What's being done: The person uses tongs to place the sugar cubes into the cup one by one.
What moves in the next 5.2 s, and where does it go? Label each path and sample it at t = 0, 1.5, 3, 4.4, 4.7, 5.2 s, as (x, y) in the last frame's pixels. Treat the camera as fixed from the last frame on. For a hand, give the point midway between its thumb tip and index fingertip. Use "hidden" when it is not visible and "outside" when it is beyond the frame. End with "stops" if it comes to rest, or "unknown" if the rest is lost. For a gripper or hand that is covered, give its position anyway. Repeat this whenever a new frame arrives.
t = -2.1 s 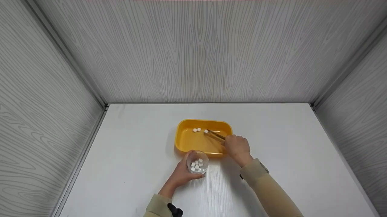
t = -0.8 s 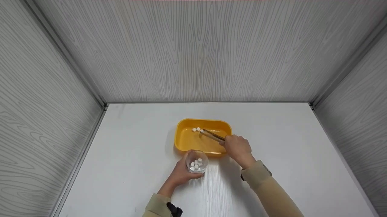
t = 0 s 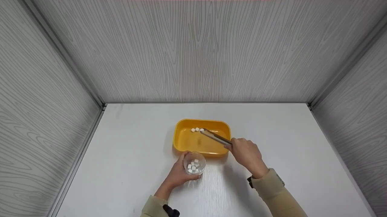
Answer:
metal tongs: (218, 139) (219, 161) (228, 148) (216, 139) (214, 137) (213, 136)
white sugar cube: (202, 130) (198, 153) hidden hidden hidden hidden
right hand: (226, 145) (233, 169) (236, 156) (222, 144) (220, 142) (218, 140)

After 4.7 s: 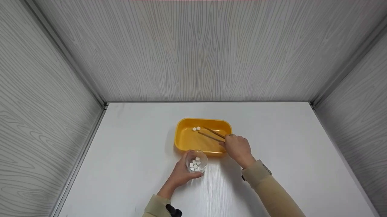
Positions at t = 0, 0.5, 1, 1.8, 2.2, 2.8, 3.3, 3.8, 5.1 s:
metal tongs: (215, 136) (214, 135) (212, 134) (212, 134) (212, 134) (213, 134) (215, 134) (218, 136) (224, 151)
white sugar cube: (198, 128) (198, 128) (198, 128) (198, 128) (199, 129) (199, 128) (200, 126) (202, 128) (203, 142)
right hand: (221, 141) (219, 139) (218, 138) (217, 138) (217, 138) (219, 138) (221, 139) (224, 142) (236, 159)

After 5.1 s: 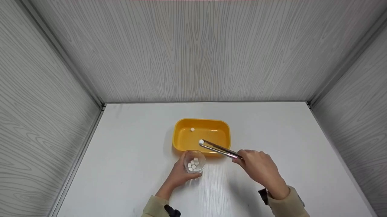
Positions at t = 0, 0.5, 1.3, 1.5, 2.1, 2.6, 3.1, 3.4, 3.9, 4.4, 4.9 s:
metal tongs: (222, 151) (222, 158) (223, 157) (224, 154) (222, 148) (216, 141) (210, 136) (208, 135) stops
white sugar cube: (201, 142) (201, 150) hidden hidden hidden hidden hidden hidden hidden hidden hidden
right hand: (234, 159) (235, 166) (234, 164) (234, 161) (231, 155) (223, 147) (218, 142) (216, 141) (213, 141) stops

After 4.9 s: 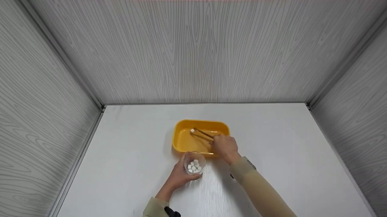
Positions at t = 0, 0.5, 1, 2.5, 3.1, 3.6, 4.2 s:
metal tongs: (206, 136) (206, 136) (206, 136) (218, 142) (222, 147) (220, 156) (218, 164)
white sugar cube: (192, 130) (192, 130) (192, 130) (201, 133) (204, 137) (200, 146) hidden
right hand: (211, 141) (211, 141) (211, 140) (225, 150) (232, 156) (231, 165) (230, 172)

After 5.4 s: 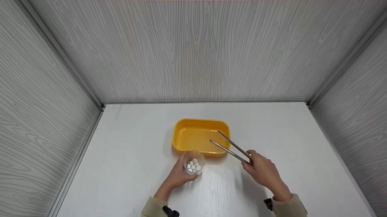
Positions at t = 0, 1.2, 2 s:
metal tongs: (234, 150) (256, 145) (253, 148)
right hand: (242, 155) (262, 152) (261, 157)

